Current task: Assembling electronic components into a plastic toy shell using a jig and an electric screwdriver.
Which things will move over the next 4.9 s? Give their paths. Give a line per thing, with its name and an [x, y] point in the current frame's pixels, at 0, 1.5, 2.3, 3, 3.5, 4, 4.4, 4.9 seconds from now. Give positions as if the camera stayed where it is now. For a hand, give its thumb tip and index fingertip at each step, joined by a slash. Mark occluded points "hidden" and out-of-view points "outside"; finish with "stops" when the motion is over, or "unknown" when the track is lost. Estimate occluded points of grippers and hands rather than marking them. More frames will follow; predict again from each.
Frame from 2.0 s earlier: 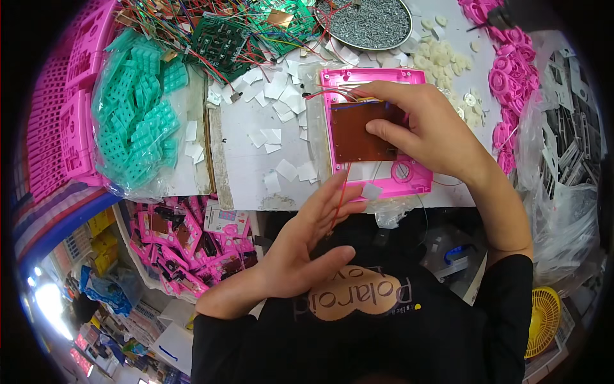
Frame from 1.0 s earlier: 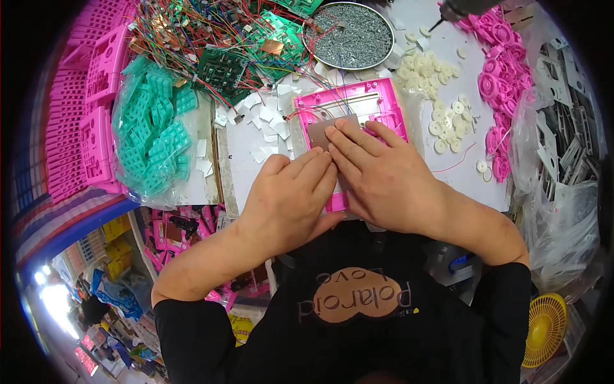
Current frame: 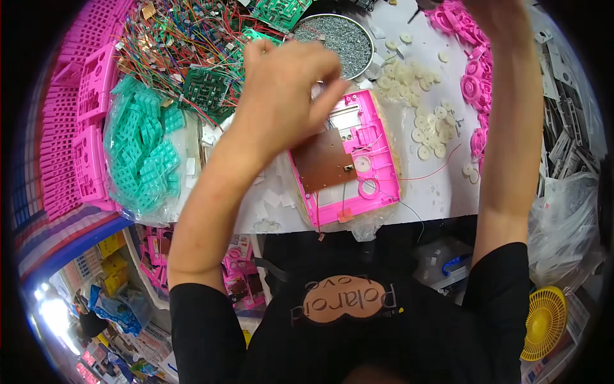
brown circuit board with wires: [323, 161] [323, 161] [323, 161] [320, 159] [311, 163] [290, 177] [307, 167] [317, 159]
gray electric screwdriver: [430, 5] [534, 114] [472, 82] [437, 91] [456, 174] [449, 179] [459, 177] [452, 129]
pink plastic toy shell: [343, 156] [343, 156] [343, 156] [336, 166] [323, 167] [303, 180] [297, 178] [267, 189]
left hand: [340, 79]/[328, 78] [364, 125]/[365, 118] [317, 36]/[309, 40] [330, 181]/[325, 177] [328, 190]/[322, 184] [299, 190]/[283, 197] [320, 200]/[315, 195] [322, 198]/[308, 183]

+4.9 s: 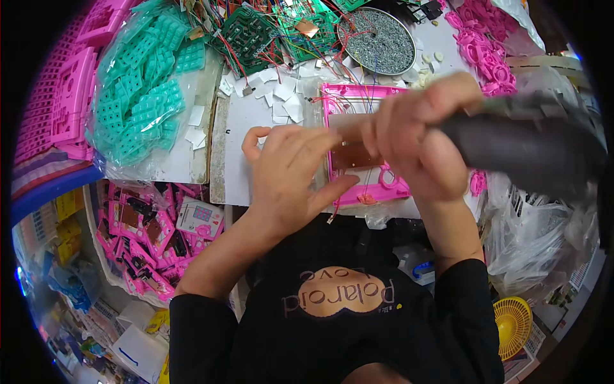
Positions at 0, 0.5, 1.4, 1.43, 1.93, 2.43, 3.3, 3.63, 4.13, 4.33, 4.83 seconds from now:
gray electric screwdriver: [513, 144] [467, 87] hidden hidden hidden [430, 52] [430, 52] [430, 52] [430, 52] [430, 52] hidden
left hand: [346, 179]/[338, 160] [350, 200]/[344, 175] [348, 171]/[348, 164] [347, 172]/[346, 166] [347, 178]/[348, 173] [344, 173]/[346, 171] [350, 170]/[350, 169] [349, 170]/[351, 168] [354, 172]/[355, 167] [355, 175]/[358, 167] [351, 171]/[352, 169]
right hand: [421, 141]/[425, 106] [327, 111]/[350, 95] [362, 168]/[360, 159] [362, 168]/[361, 159] [371, 165]/[367, 162] [369, 169]/[365, 162] [365, 180]/[367, 161] [364, 181]/[366, 161] [366, 172]/[365, 163] stops

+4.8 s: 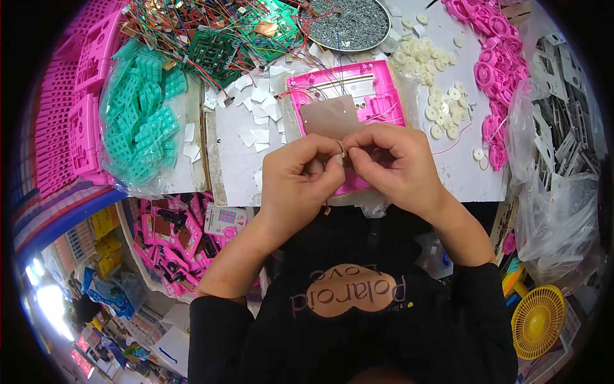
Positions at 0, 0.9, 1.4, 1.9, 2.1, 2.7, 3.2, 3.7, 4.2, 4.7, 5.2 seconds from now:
left hand: [337, 159]/[337, 157] [334, 162]/[332, 151] [326, 167]/[326, 158] [314, 183]/[291, 165] [328, 209]/[320, 211] [326, 165]/[330, 159] [319, 196]/[336, 173] [314, 201]/[332, 172] [314, 201]/[331, 172] [335, 213]/[355, 179] [373, 210]/[393, 176]
right hand: [350, 156]/[351, 148] [358, 177]/[347, 164] [353, 183]/[347, 174] [363, 183]/[338, 167] [359, 182]/[337, 162] [368, 197]/[350, 165] [384, 159]/[385, 149] [401, 189]/[399, 176] [399, 186]/[397, 173] [400, 184]/[400, 168] [403, 174]/[407, 170]

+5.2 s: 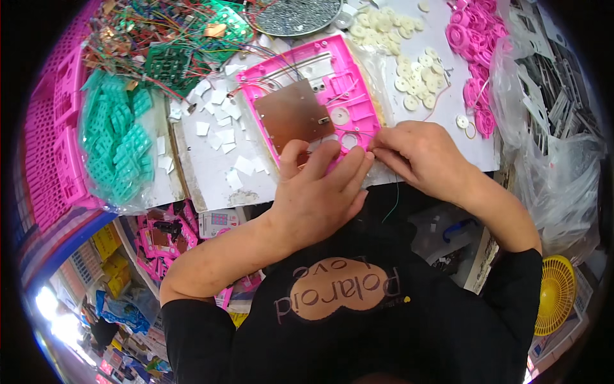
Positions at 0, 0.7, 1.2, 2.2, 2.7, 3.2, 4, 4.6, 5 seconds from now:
left hand: [353, 195]/[368, 157] [242, 103]/[229, 80] [243, 94]/[238, 79] [244, 98]/[236, 92] [287, 76]/[286, 71] [304, 86]/[305, 82] [313, 81]/[305, 75] [313, 73]/[307, 70] [309, 79]/[301, 75]
right hand: [378, 154]/[381, 148] [301, 109]/[293, 105] [268, 86]/[267, 79] [277, 71]/[290, 69] [325, 83]/[332, 79] [338, 118]/[344, 112] [353, 99]/[350, 88] [345, 95]/[344, 90] [344, 92]/[347, 90]

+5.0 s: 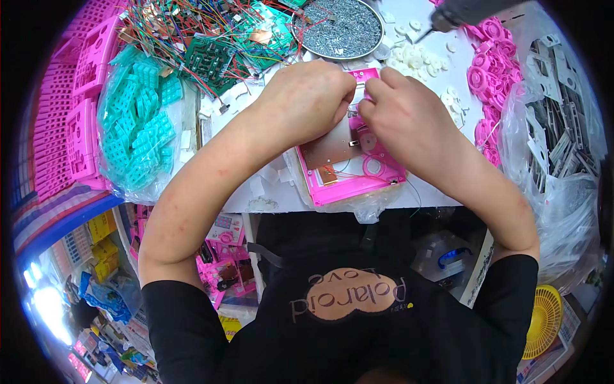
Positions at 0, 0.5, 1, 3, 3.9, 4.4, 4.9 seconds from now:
left hand: [344, 102]/[337, 96] [345, 104]/[345, 97] [338, 106]/[342, 99] [326, 120]/[346, 100] [89, 91]/[86, 94] [155, 68]/[150, 48] [273, 111]/[258, 93]
right hand: [376, 120]/[379, 118] [380, 120]/[383, 111] [364, 110]/[366, 99] [386, 141]/[366, 119] [365, 159]/[368, 112] [426, 138]/[430, 114] outside

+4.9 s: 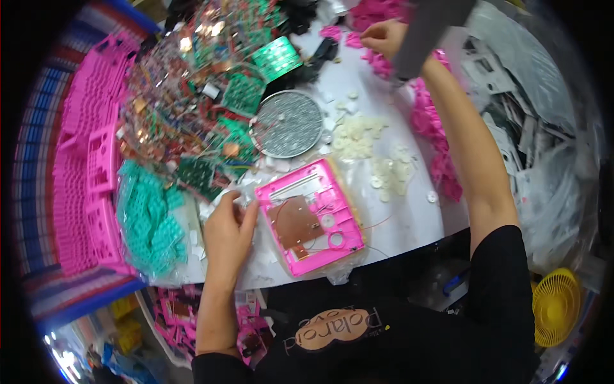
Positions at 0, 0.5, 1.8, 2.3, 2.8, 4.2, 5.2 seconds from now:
left hand: [253, 209]/[238, 196] [274, 203]/[263, 186] [268, 204]/[252, 197] [263, 198]/[256, 202] [268, 209]/[256, 204] [292, 202]/[288, 200] [289, 215]/[284, 213]
right hand: [364, 40]/[365, 38] [465, 160]/[458, 127] [261, 181]/[269, 178] [289, 192]/[293, 189] [291, 223]/[282, 217] [309, 203]/[295, 189] [366, 50]/[366, 41]

